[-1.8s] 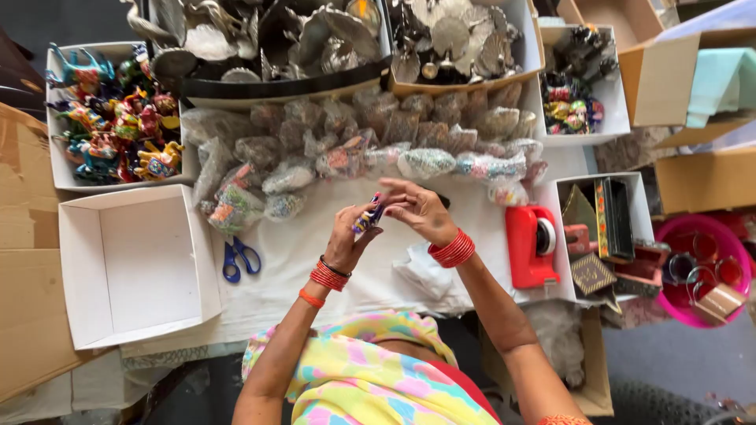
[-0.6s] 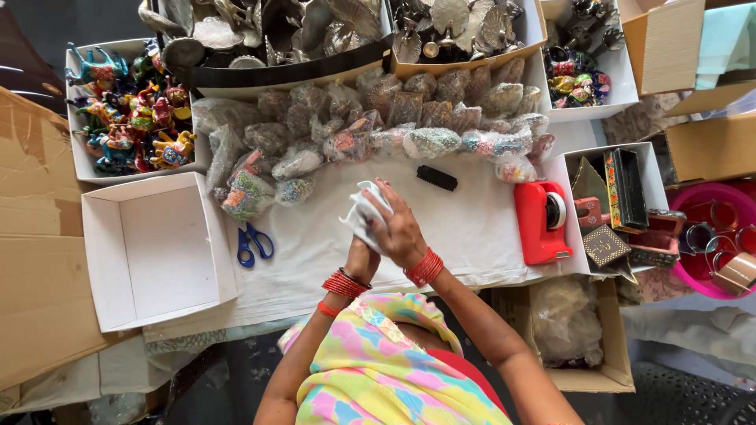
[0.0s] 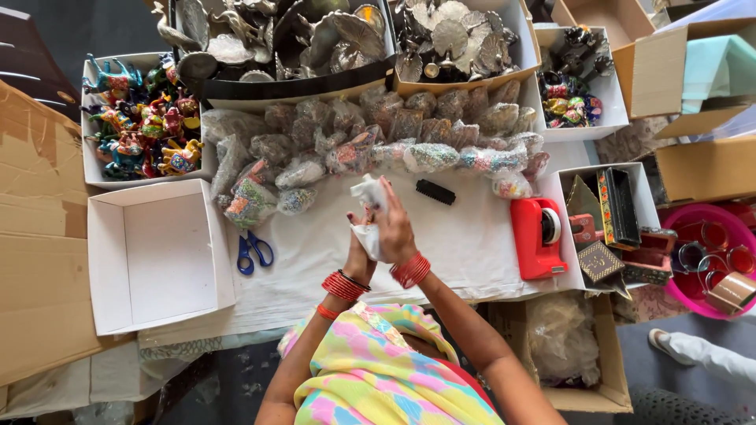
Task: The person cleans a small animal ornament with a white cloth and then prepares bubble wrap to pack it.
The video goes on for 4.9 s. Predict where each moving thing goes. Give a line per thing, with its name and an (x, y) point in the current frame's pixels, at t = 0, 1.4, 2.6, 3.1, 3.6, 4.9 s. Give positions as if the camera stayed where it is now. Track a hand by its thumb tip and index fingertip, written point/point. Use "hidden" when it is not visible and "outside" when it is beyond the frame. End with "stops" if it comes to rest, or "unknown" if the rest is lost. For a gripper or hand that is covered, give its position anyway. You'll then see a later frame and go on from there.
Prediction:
dark blue painted animal ornament: (367, 217) hidden hidden hidden (358, 206) (385, 223)
white cleaning cloth: (369, 216) (356, 213) (357, 210) (367, 206) (365, 247) (380, 180)
left hand: (349, 217)/(375, 204) (338, 204)/(367, 191) (349, 207)/(376, 198) (361, 216)/(377, 208) (328, 206)/(360, 198) (377, 221)/(384, 210)
right hand: (374, 208)/(380, 179) (362, 222)/(363, 190) (374, 213)/(364, 189) (375, 203)/(375, 179) (374, 251)/(363, 233) (395, 185)/(398, 159)

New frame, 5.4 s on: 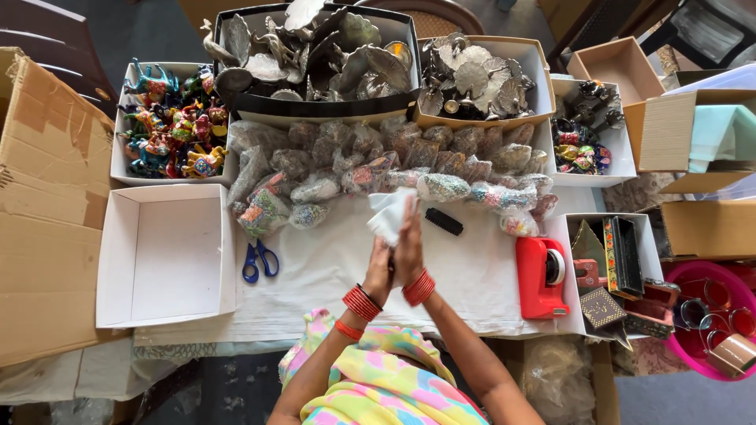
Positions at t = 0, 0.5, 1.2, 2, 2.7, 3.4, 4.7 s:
dark blue painted animal ornament: (391, 233) (387, 224) (396, 234) (378, 225) (376, 222) (378, 219) (362, 221)
white cleaning cloth: (390, 216) (393, 226) (392, 208) (385, 216) (384, 221) (388, 214) (365, 233)
left hand: (391, 244)/(392, 232) (387, 238)/(388, 228) (390, 231)/(396, 223) (385, 232)/(380, 218) (381, 230)/(379, 218) (375, 225)/(380, 216) (375, 228)/(367, 215)
right hand: (400, 230)/(409, 196) (394, 245)/(405, 217) (393, 229)/(402, 203) (399, 240)/(385, 228) (389, 252)/(401, 223) (386, 252)/(407, 219) (389, 244)/(394, 224)

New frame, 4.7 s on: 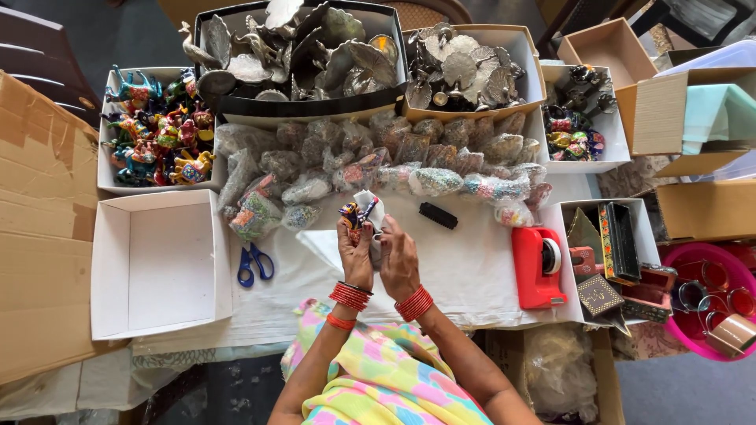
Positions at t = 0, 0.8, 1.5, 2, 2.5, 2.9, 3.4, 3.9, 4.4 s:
dark blue painted animal ornament: (354, 218) (368, 233) (362, 255) (364, 253) (356, 238) (358, 241) (359, 242) (358, 236) (363, 248)
white cleaning cloth: (358, 230) (377, 226) (367, 225) (365, 224) (354, 221) (349, 219) (353, 236) (363, 218) (377, 232)
left hand: (367, 226)/(359, 212) (349, 221)/(364, 213) (349, 232)/(365, 222) (358, 228)/(362, 213) (346, 217)/(353, 206) (344, 221)/(357, 214) (346, 218)/(356, 214) (339, 217)/(351, 206) (355, 227)/(364, 219)
right hand: (382, 241)/(387, 220) (401, 244)/(397, 234) (376, 261)/(376, 234) (381, 262)/(380, 229) (384, 263)/(386, 232) (366, 256)/(376, 220) (379, 269)/(370, 240) (374, 260)/(371, 229) (392, 259)/(373, 230)

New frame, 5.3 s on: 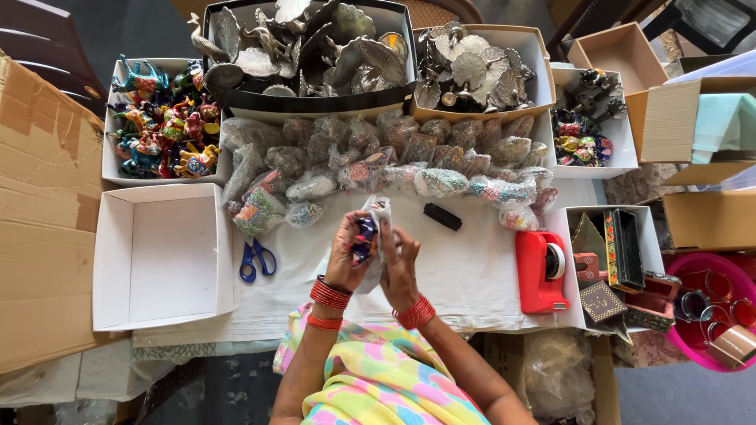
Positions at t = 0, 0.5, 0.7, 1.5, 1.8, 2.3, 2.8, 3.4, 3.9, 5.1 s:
dark blue painted animal ornament: (364, 237) (366, 241) (365, 236) (374, 267) (386, 274) (364, 298) (372, 292) (414, 282) (410, 276) (420, 224)
white cleaning cloth: (377, 242) (363, 246) (328, 245) (364, 283) (378, 291) (364, 308) (369, 295) (398, 288) (408, 291) (410, 248)
left hand: (351, 223)/(363, 215) (356, 225)/(373, 219) (350, 225)/(370, 216) (377, 249)/(385, 257) (387, 258)/(386, 261) (372, 278)/(372, 288) (381, 280)/(378, 273) (418, 268)/(414, 270) (415, 261)/(412, 253) (402, 224)/(416, 209)
right hand: (391, 261)/(382, 228) (396, 252)/(370, 221) (393, 264)/(384, 229) (393, 254)/(393, 242) (403, 253)/(399, 244) (389, 294)/(395, 283) (395, 265)/(392, 262) (429, 269)/(430, 254) (426, 251)/(423, 240) (411, 266)/(419, 240)

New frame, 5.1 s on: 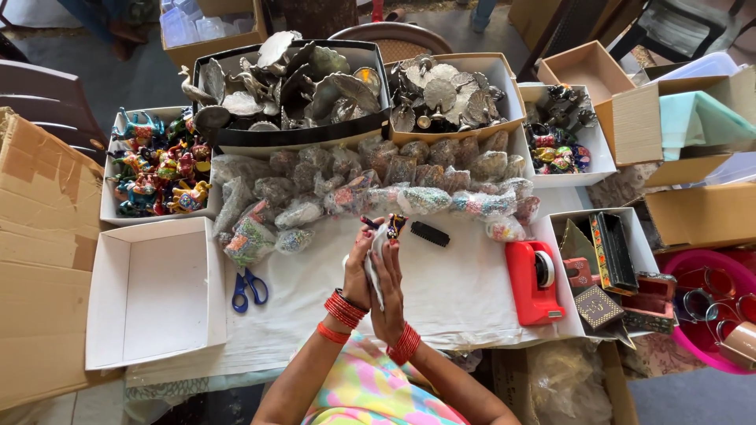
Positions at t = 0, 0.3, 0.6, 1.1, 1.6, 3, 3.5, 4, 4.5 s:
dark blue painted animal ornament: (385, 236) (379, 254) (386, 249) (390, 247) (382, 241) (369, 239) (363, 233) (357, 232) (358, 228)
white cleaning cloth: (374, 260) (387, 249) (402, 237) (403, 235) (362, 267) (348, 264) (381, 252) (375, 252) (375, 248)
left hand: (366, 237)/(380, 223) (368, 236)/(388, 225) (372, 233)/(389, 223) (380, 237)/(394, 227) (361, 231)/(383, 226) (361, 237)/(349, 212) stops
right hand: (377, 277)/(381, 250) (398, 245)/(402, 219) (413, 226)/(420, 198) (412, 227)/(416, 203) (387, 272)/(384, 251) (393, 263)/(393, 241) (394, 269)/(389, 241) (390, 277)/(382, 251) (391, 284)/(384, 252)

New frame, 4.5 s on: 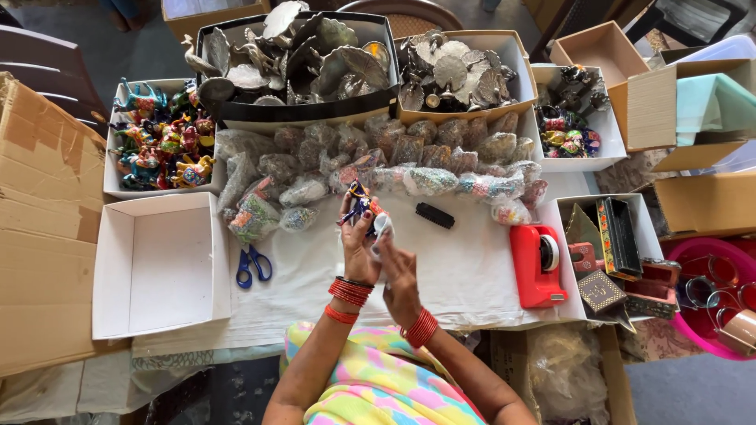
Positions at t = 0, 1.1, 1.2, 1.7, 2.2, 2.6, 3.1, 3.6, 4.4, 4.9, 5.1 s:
dark blue painted animal ornament: (364, 211) (379, 225) (382, 223) (389, 231) (376, 231) (378, 234) (380, 239) (382, 238) (380, 243) (381, 228) (386, 228)
white cleaning cloth: (380, 233) (397, 235) (399, 239) (387, 240) (387, 221) (387, 216) (389, 215) (393, 215) (392, 219) (381, 237) (388, 239)
left hand: (366, 219)/(351, 193) (380, 224)/(371, 204) (382, 226)/(366, 203) (380, 224)/(386, 215) (362, 223)/(379, 211) (362, 223)/(377, 212) (367, 226)/(382, 215) (370, 227)/(385, 216) (372, 230)/(387, 216) (364, 220)/(382, 205) (365, 221)/(386, 210)
right hand: (396, 269)/(389, 236) (407, 246)/(407, 208) (401, 241)/(394, 217) (399, 262)/(400, 223) (388, 245)/(394, 207) (387, 242)/(390, 209) (390, 243)/(392, 204) (398, 236)/(395, 204) (392, 242)/(392, 211) (383, 263)/(365, 235) (380, 258)/(368, 228)

